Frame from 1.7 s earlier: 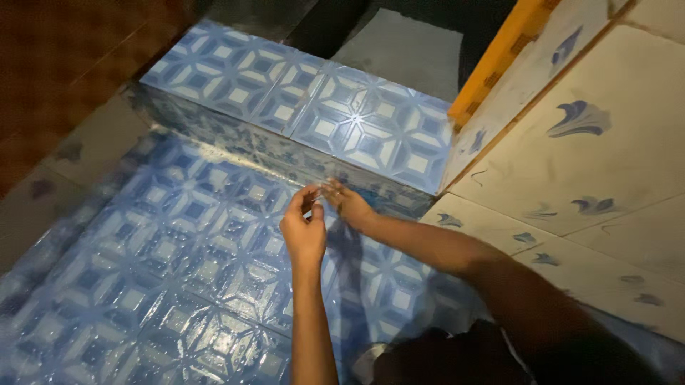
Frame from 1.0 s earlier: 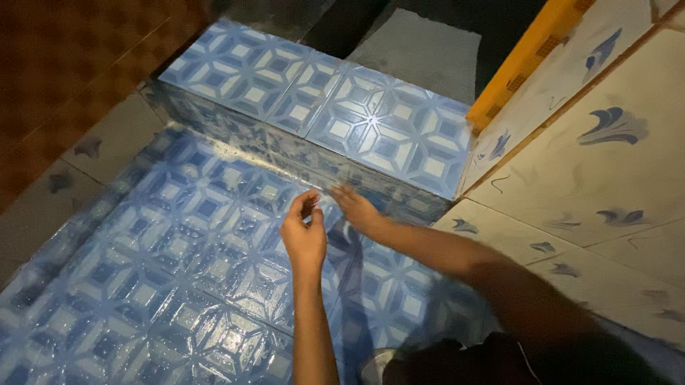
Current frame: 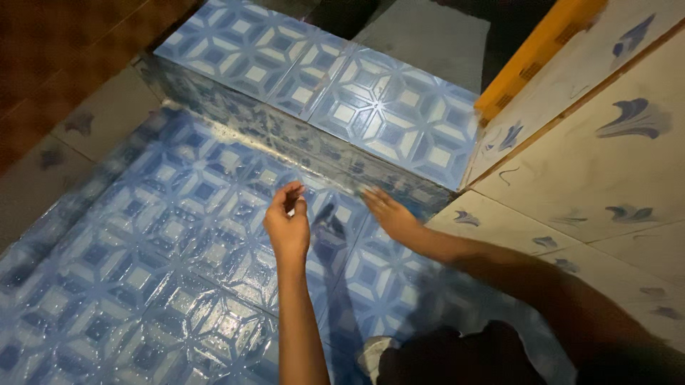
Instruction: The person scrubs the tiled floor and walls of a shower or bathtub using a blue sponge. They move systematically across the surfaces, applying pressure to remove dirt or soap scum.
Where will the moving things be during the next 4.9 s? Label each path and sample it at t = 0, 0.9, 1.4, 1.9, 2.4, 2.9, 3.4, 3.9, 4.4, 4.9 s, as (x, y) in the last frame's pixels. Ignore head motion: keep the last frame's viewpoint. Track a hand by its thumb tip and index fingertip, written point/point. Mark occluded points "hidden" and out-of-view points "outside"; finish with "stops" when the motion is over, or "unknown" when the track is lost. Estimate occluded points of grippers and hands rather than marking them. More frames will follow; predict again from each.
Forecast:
blue sponge: (448, 226) (453, 223) (445, 224) (423, 220) (435, 224) (447, 228) (459, 231) (454, 231) (387, 197) (448, 200)
left hand: (301, 201)/(298, 183) (315, 198)/(314, 180) (321, 198)/(320, 179) (334, 196)/(334, 175) (324, 195)/(323, 177) (326, 198)/(325, 181) (328, 200)/(328, 185) (321, 198)/(319, 180) (321, 200)/(319, 185) (329, 201)/(328, 184)
right hand: (386, 218)/(369, 200) (423, 226)/(402, 206) (415, 227)/(397, 206) (396, 224)/(381, 203) (381, 210)/(365, 189) (407, 206)/(384, 185) (431, 239)/(411, 218) (429, 241)/(410, 220) (364, 204)/(348, 185) (428, 216)/(416, 190)

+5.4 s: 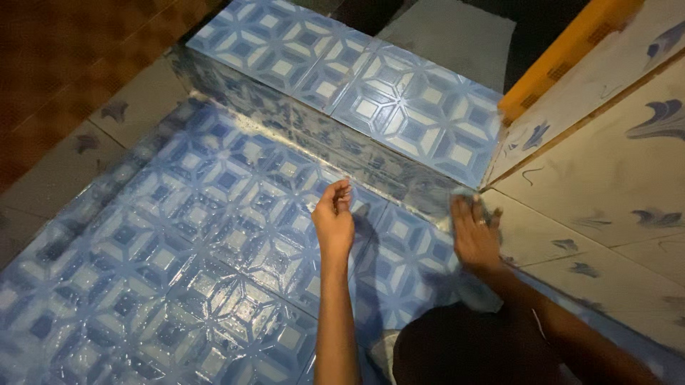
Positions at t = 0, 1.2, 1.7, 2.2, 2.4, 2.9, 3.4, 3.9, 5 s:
blue sponge: (464, 199) (446, 194) (401, 174) hidden hidden hidden (348, 151) hidden hidden
left hand: (339, 202)/(344, 181) (352, 196)/(356, 180) (342, 191)/(344, 173) (317, 189)/(316, 171) (308, 187)/(310, 167) (297, 187)/(295, 172) (285, 201)/(283, 186) (275, 194)/(275, 180) (263, 194)/(261, 180)
right hand: (461, 225)/(453, 197) (433, 219)/(422, 190) (411, 204)/(403, 178) (382, 189)/(370, 166) (378, 201)/(362, 181) (356, 176)/(339, 157) (323, 154)/(306, 134) (320, 151)/(306, 128) (351, 182)/(334, 165)

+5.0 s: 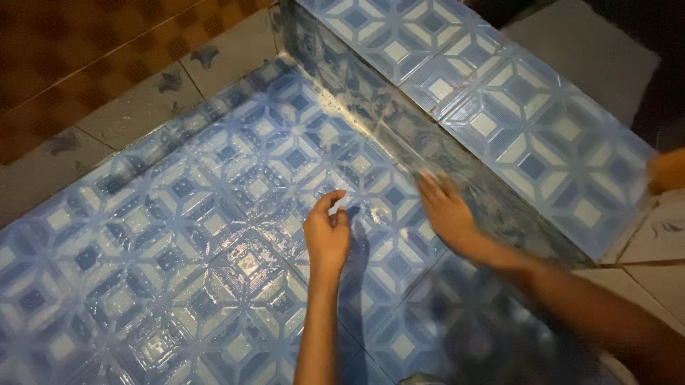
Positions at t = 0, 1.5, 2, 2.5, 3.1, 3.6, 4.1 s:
blue sponge: hidden (433, 168) (433, 172) (434, 175) (369, 166) (306, 186) (206, 227)
left hand: (341, 208)/(343, 190) (343, 211)/(346, 190) (336, 170)/(338, 154) (333, 199)/(333, 183) (308, 225)/(310, 208) (233, 265)/(231, 241) (93, 381)/(93, 347)
right hand: (432, 209)/(419, 184) (398, 175)/(391, 150) (403, 182)/(394, 159) (399, 182)/(389, 156) (374, 154)/(354, 142) (306, 174)/(288, 166) (203, 210)/(180, 205)

